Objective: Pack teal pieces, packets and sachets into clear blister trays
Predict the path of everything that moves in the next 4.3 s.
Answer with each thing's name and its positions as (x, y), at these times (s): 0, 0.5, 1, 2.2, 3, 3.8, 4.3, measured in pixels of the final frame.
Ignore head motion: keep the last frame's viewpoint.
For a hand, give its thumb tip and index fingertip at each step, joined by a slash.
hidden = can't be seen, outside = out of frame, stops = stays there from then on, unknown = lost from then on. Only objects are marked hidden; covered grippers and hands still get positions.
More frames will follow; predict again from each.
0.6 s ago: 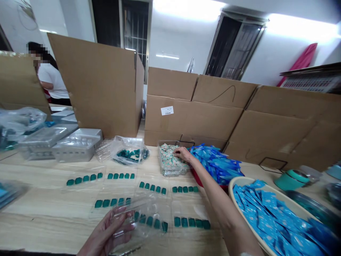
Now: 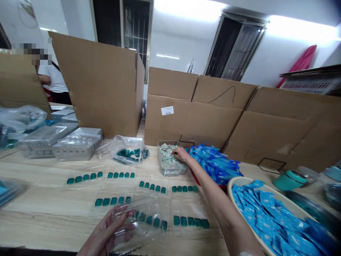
clear blister tray: (137, 223) (135, 224) (137, 218) (138, 218) (141, 213) (145, 214) (153, 220)
bunch of small white-green packets: hidden hidden hidden hidden (173, 150) (135, 218) hidden
left hand: (126, 210)/(129, 206) (124, 211)/(128, 207) (126, 210)/(129, 206) (125, 210)/(127, 207) (129, 200)/(133, 198) (134, 195)/(142, 197) (140, 197)/(145, 201)
right hand: (175, 155)/(171, 155) (176, 149)/(174, 149) (174, 147)/(174, 147) (174, 148)/(172, 147) (170, 151)/(170, 149) (140, 219)/(133, 227) (136, 232)/(135, 234)

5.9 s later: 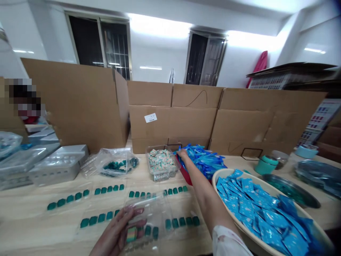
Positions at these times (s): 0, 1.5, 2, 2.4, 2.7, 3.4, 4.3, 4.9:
clear blister tray: (147, 223) (165, 253) (176, 251) (167, 237) (159, 233) outside outside outside
clear strip of five teal pieces: (69, 199) (69, 199) (69, 199) (69, 199) (69, 199) (69, 199) outside outside
bunch of small white-green packets: (132, 234) outside outside outside outside outside outside outside
blue and teal pen: hidden (160, 223) (170, 226) (159, 219) (151, 216) outside outside outside
light blue sachet: hidden hidden (231, 199) (211, 201) (174, 222) outside outside outside
left hand: (135, 209)/(138, 207) (148, 239)/(153, 228) (156, 244)/(159, 235) (151, 237)/(153, 227) (145, 239)/(146, 226) outside outside outside

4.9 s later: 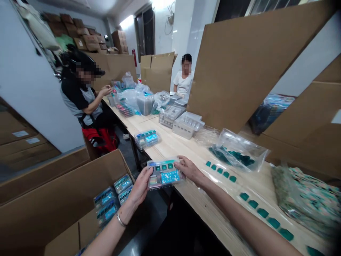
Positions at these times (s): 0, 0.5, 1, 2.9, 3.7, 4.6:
clear blister tray: (163, 175) (147, 134) (153, 136) stops
clear blister tray: hidden hidden hidden (223, 131) (302, 210) (278, 253)
clear strip of five teal pieces: (164, 167) (147, 131) (149, 133) (149, 133) (149, 133) hidden
blue and teal pen: (161, 163) (146, 129) hidden hidden hidden hidden
light blue sachet: (170, 177) (150, 136) (153, 136) (153, 136) (153, 136) hidden
left hand: (152, 167)/(155, 164) (139, 128)/(140, 129) unknown
right hand: (174, 161)/(175, 157) (153, 126)/(155, 130) (162, 133)/(165, 133) outside/(316, 247) outside/(333, 238) outside

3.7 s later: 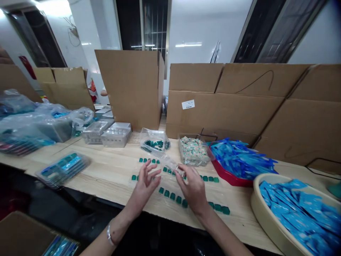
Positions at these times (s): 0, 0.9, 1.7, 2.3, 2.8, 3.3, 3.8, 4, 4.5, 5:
clear blister tray: (164, 162) (172, 193) (172, 197) stops
left hand: (156, 176)/(152, 162) (157, 183)/(159, 179) (160, 183)/(161, 180) (161, 187)/(162, 182) (161, 187)/(162, 183) (158, 187)/(160, 184) stops
right hand: (176, 174)/(174, 168) (203, 149)/(201, 149) (200, 149)/(199, 147) (200, 149)/(198, 147) (206, 152)/(203, 150) (205, 152)/(204, 151) (203, 152)/(202, 150) (203, 152)/(203, 152) (202, 149)/(202, 149) (201, 150)/(199, 149)

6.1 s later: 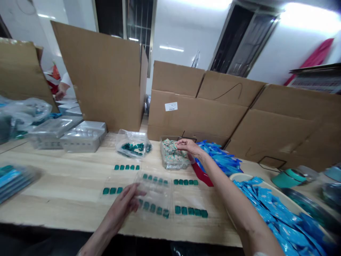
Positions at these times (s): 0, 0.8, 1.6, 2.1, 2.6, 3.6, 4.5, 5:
clear blister tray: (152, 199) (156, 194) (160, 191) (172, 192) (180, 194) (185, 212) (129, 216) (43, 238)
bunch of small white-green packets: (178, 146) (149, 190) (150, 190) (157, 194) (168, 198) (168, 217) (111, 234) outside
blue and teal pen: hidden hidden hidden hidden (183, 175) (181, 192) (126, 197) (37, 225)
light blue sachet: hidden hidden hidden hidden hidden hidden (136, 218) (59, 233)
left hand: (138, 185)/(141, 183) (145, 181)/(151, 184) (149, 183)/(151, 182) (155, 187)/(157, 185) (165, 189)/(167, 188) (167, 210)/(168, 203) (108, 225)/(113, 216) outside
right hand: (176, 146)/(176, 145) (150, 187)/(149, 192) (166, 170)/(169, 173) (203, 160)/(203, 158) (189, 177)/(183, 172) (258, 215)/(255, 216) (163, 195)/(161, 190) (113, 211)/(109, 196)

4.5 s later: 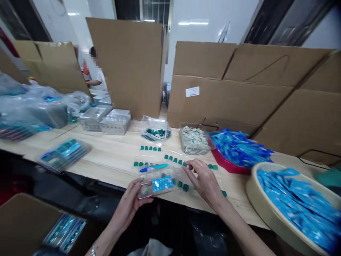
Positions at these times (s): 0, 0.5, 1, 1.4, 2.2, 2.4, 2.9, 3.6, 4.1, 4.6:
clear blister tray: (157, 181) (101, 186) (110, 182) (114, 183) (108, 177) (80, 160) (58, 151) stops
clear blister tray: hidden hidden hidden hidden hidden hidden hidden hidden (137, 125) (140, 118)
clear strip of five teal pieces: (146, 164) (144, 168) (136, 153) (117, 173) (108, 170) (79, 155) (56, 147) stops
bunch of small white-green packets: (145, 190) (91, 198) (101, 192) (105, 191) (99, 188) (69, 172) hidden hidden hidden hidden
blue and teal pen: (154, 168) (97, 177) (107, 173) (112, 174) (105, 166) (75, 151) hidden hidden hidden hidden
light blue sachet: (163, 184) (109, 185) (118, 183) (122, 183) (117, 177) (89, 160) (66, 149) (68, 148) stops
left hand: (143, 184)/(145, 179) (88, 197)/(90, 194) (95, 190)/(100, 185) (93, 188)/(107, 184) (89, 184)/(99, 181) (56, 168)/(66, 172) (44, 154)/(43, 167) (100, 146)/(101, 149) (143, 128)/(143, 127) (144, 121)/(143, 122)
right hand: (186, 169)/(183, 166) (143, 178)/(139, 168) (138, 152)/(136, 149) (120, 168)/(117, 163) (121, 162)/(123, 157) (95, 145)/(98, 143) (71, 138)/(76, 141) (130, 152)/(124, 152) (169, 174)/(165, 174) (174, 175)/(171, 176)

